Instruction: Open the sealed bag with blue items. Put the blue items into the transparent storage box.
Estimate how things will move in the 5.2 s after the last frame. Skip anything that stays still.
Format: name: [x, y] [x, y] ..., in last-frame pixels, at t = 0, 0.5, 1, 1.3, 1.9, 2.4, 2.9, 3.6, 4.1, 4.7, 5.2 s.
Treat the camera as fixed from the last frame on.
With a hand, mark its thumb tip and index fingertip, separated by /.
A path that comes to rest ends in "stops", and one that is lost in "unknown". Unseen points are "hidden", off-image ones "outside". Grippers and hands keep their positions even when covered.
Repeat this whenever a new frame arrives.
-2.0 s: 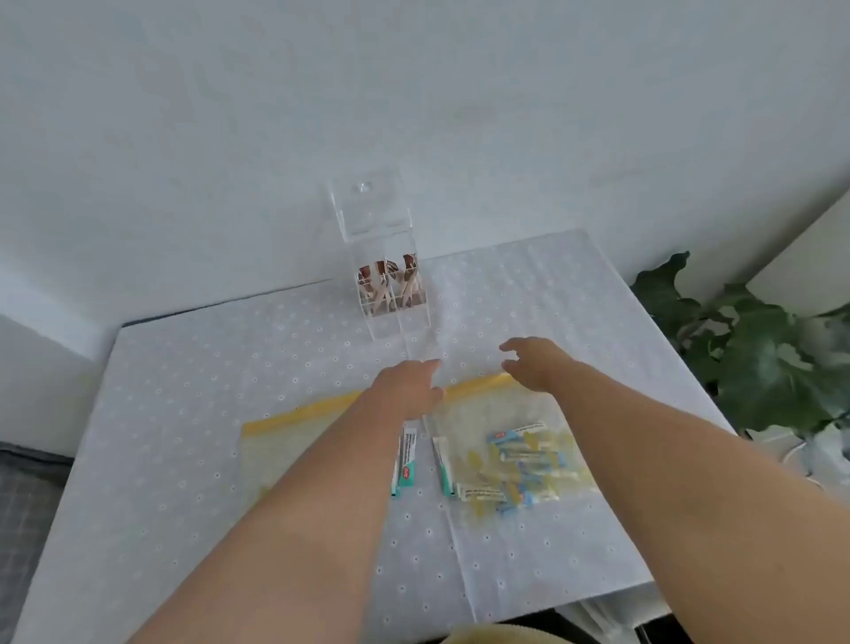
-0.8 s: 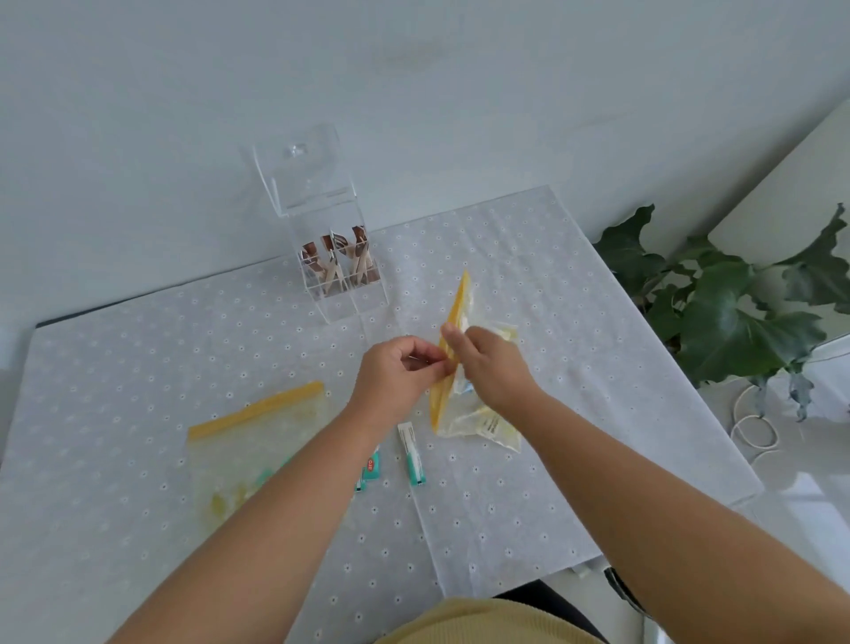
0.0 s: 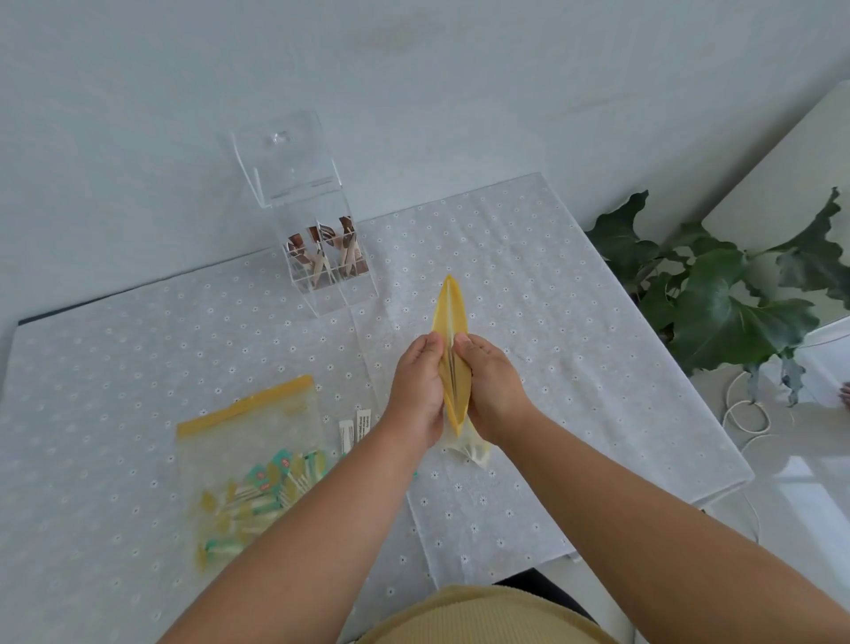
yellow zip bag for blue sachets: [454, 372] [446, 376] [448, 382] [445, 391] [429, 404] [436, 411] [419, 406] [435, 414] [440, 399] [442, 408] [441, 412]
blue and white sachet: hidden hidden hidden hidden hidden hidden [421, 413] [343, 230] [327, 282] stops
left hand: [439, 339]/[462, 343] [422, 359]/[446, 358] [375, 373]/[354, 398] [382, 427]/[424, 402] [403, 454]/[396, 360] [411, 444]/[400, 367] [404, 434]/[389, 362] [386, 411]/[383, 371] [403, 422]/[375, 367] [419, 436]/[410, 367] [421, 443]/[406, 374]
right hand: [456, 342]/[432, 344] [458, 358]/[437, 363] [500, 323]/[522, 344] [491, 304]/[516, 316] [429, 406]/[424, 408] [412, 420]/[431, 417] [432, 407]/[432, 409] [365, 215]/[350, 215] [399, 252]/[369, 270] [439, 419]/[433, 385] [442, 407]/[435, 396]

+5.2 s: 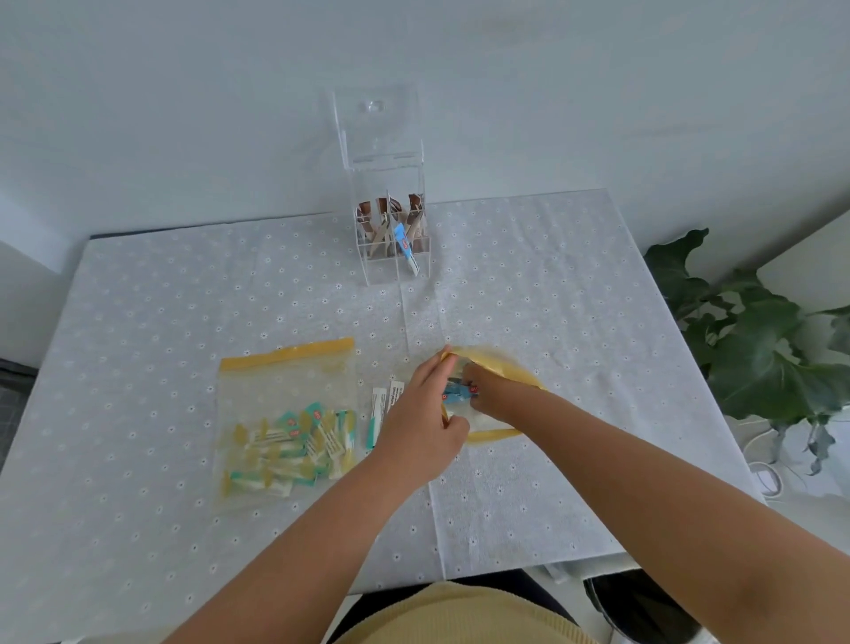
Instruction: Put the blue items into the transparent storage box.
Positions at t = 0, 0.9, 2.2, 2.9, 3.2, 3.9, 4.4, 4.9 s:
yellow zip bag for blue sachets: [483, 394] [469, 374] [480, 377] [475, 380] [479, 366] [483, 362] [482, 364] [486, 370]
blue and white sachet: [461, 390] [481, 367] [405, 246] stops
bunch of blue and white sachets: hidden hidden hidden [458, 379] [475, 294] [417, 244] stops
left hand: [459, 419]/[456, 351] [442, 398]/[444, 339] [449, 401]/[452, 337] [447, 400]/[440, 337] [437, 389]/[429, 329] [444, 390]/[433, 329] [456, 386]/[448, 324] [462, 389]/[458, 323]
right hand: [476, 393]/[469, 383] [472, 375]/[465, 370] [484, 389]/[474, 376] [478, 380]/[472, 376] [497, 284]/[486, 286] [402, 223]/[432, 218] [483, 370]/[478, 367] [474, 375]/[473, 360]

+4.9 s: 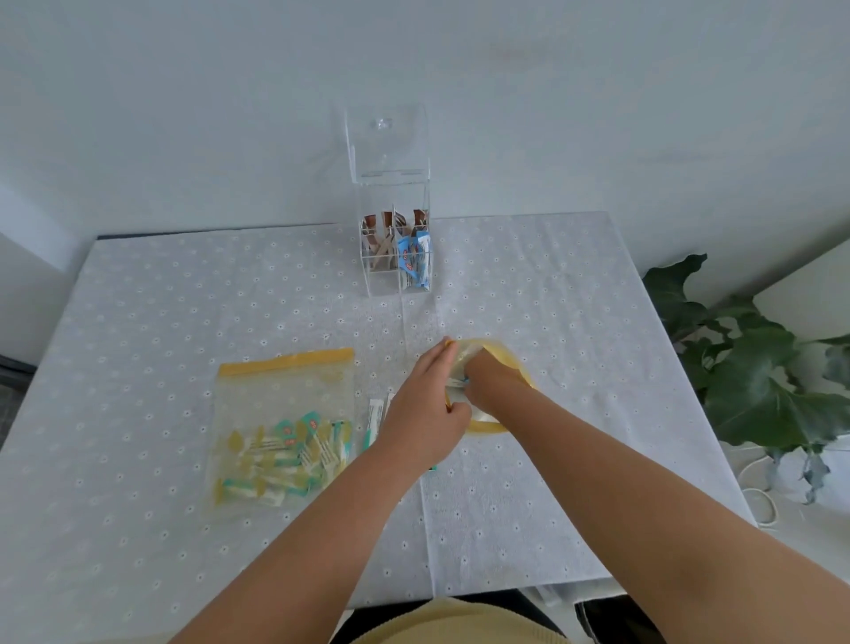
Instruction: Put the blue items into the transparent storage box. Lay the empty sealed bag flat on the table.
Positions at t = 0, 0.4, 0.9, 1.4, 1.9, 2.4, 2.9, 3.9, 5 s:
yellow zip bag for blue sachets: [483, 386] [474, 374] [482, 388] [484, 386] [484, 381] [487, 374] [489, 379] [485, 343] [528, 387]
bunch of blue and white sachets: [460, 382] [459, 368] [451, 395] [459, 395] [461, 384] [482, 231] [415, 235] [409, 256] [409, 256]
left hand: [459, 405]/[457, 339] [446, 392]/[439, 334] [450, 404]/[451, 341] [449, 402]/[455, 340] [450, 399]/[454, 336] [442, 394]/[446, 333] [446, 401]/[450, 339] [418, 295]/[395, 276] [506, 405]/[481, 401]
right hand: [471, 391]/[471, 376] [466, 369]/[455, 364] [462, 399]/[450, 395] [468, 395]/[460, 393] [471, 386]/[459, 380] [470, 240]/[472, 224] [413, 229]/[421, 209] [543, 314]/[531, 311] [495, 372]/[481, 368]

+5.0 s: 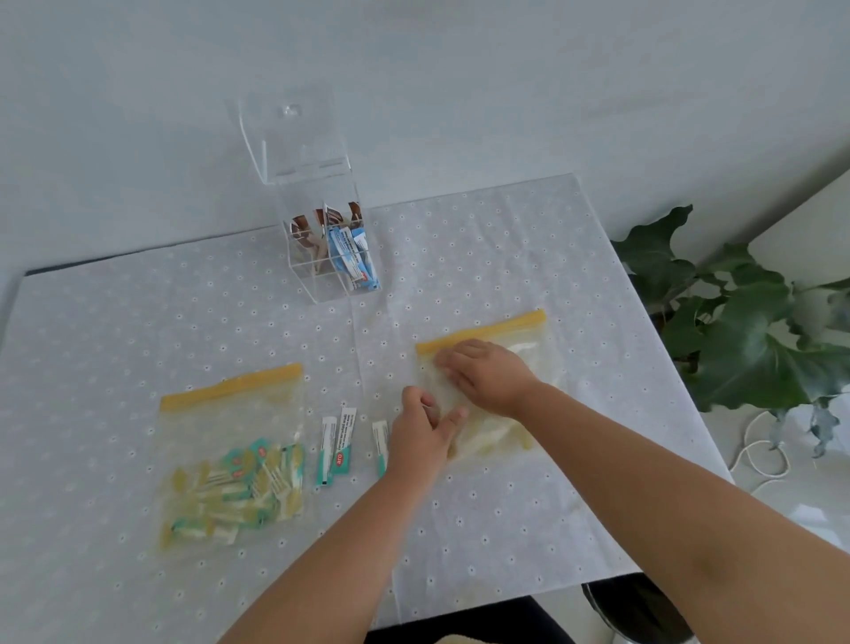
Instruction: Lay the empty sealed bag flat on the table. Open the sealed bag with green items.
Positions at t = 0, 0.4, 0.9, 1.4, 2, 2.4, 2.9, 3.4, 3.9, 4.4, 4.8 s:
yellow zip bag for blue sachets: [489, 385] [488, 383] [489, 380] [484, 360] [508, 312] [494, 318] stops
yellow zip bag for green sachets: [234, 459] [234, 459] [234, 459] [234, 459] [234, 459] [239, 456] [238, 451] [220, 456] [221, 465] [226, 439] [232, 459]
left hand: [465, 408]/[437, 407] [465, 427]/[428, 409] [479, 416]/[449, 353] [487, 435]/[450, 350] [288, 417]/[246, 406] [252, 468]/[202, 465] [221, 471]/[219, 430] [237, 424]/[242, 441] [212, 424]/[219, 455] [181, 424]/[207, 427] [160, 455]/[160, 488]
right hand: [451, 374]/[440, 367] [456, 368]/[453, 322] [539, 410]/[556, 369] [500, 374]/[504, 334] [483, 323]/[479, 290] [296, 385]/[289, 355] [263, 422]/[270, 422] [239, 465]/[267, 447] [229, 422]/[220, 454] [229, 399]/[201, 412] [292, 390]/[295, 393]

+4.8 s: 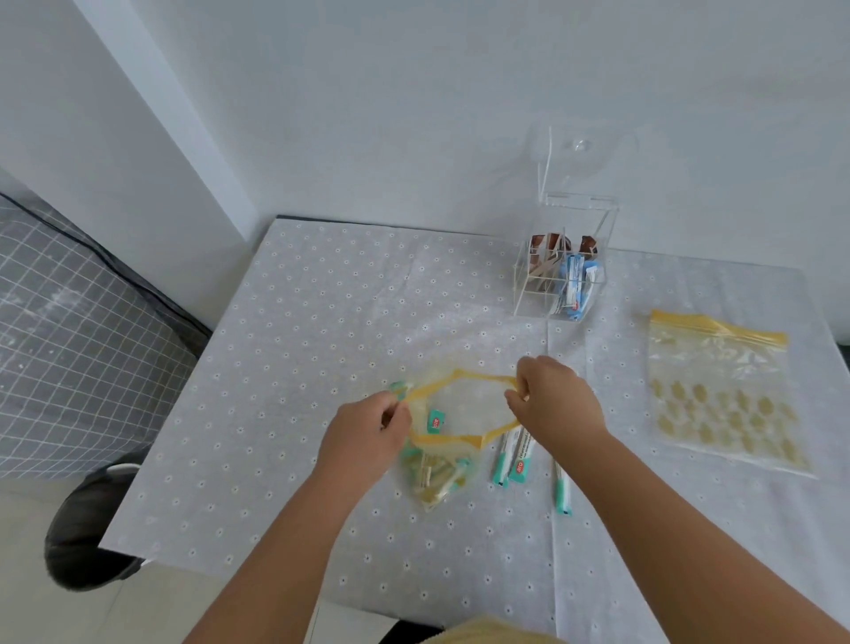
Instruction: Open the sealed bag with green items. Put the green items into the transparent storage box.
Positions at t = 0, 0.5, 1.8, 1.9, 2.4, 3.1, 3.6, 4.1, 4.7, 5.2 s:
yellow zip bag for green sachets: [448, 429] [440, 455] [450, 457] [453, 457] [464, 458] [494, 450] [501, 447] [487, 447] [480, 457] [477, 456]
green and white sachet: hidden hidden hidden hidden [452, 459] [566, 349] [544, 275] [533, 292] stops
left hand: [402, 402]/[393, 431] [395, 439]/[397, 432] [435, 473]/[430, 419] [432, 475]/[432, 419] [434, 451]/[443, 401] [468, 438]/[478, 387] [477, 437]/[489, 387] [453, 440]/[472, 408] [440, 472]/[456, 437] [441, 438]/[452, 401]
right hand: [517, 387]/[525, 391] [431, 458]/[417, 423] [439, 458]/[432, 451] [442, 459]/[438, 454] [466, 450]/[466, 455] [588, 346]/[610, 350] [560, 268]/[559, 265] [497, 440]/[473, 439] [471, 483]/[472, 471] [484, 432]/[475, 428]

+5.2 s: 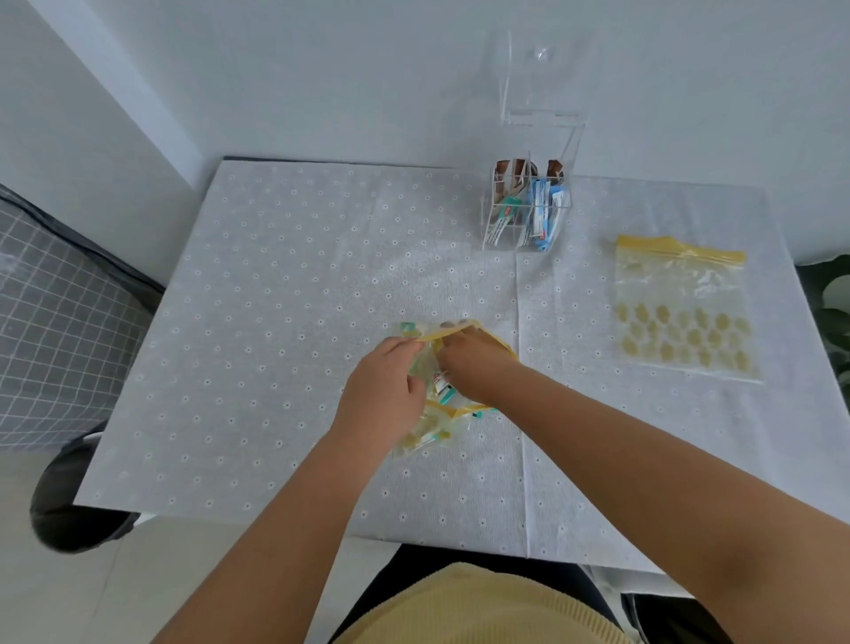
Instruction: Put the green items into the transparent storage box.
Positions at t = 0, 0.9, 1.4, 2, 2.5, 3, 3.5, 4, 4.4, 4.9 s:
yellow zip bag for green sachets: [446, 385] [461, 362] [450, 363] [432, 347] [431, 329] [434, 331] [437, 321] [437, 322] [442, 326] [440, 334]
green and white sachet: [444, 386] [512, 193] [500, 222] stops
green and white sachet: hidden hidden hidden hidden hidden [426, 342] [532, 177] [510, 213] stops
left hand: [411, 371]/[420, 335] [422, 359]/[435, 321] [417, 355]/[433, 315] [373, 338]/[410, 300] [376, 311]/[397, 281] [384, 319]/[403, 288] [388, 316]/[405, 286] [390, 315]/[405, 282] [387, 326]/[414, 291] [389, 333]/[414, 296]
right hand: [456, 367]/[447, 364] [545, 172]/[523, 167] [469, 330]/[449, 349] [439, 354]/[412, 316] [439, 321]/[414, 308] [440, 326]/[431, 326] [506, 186]/[506, 177] [526, 151]/[524, 149] [436, 342]/[423, 327] [441, 333]/[440, 334]

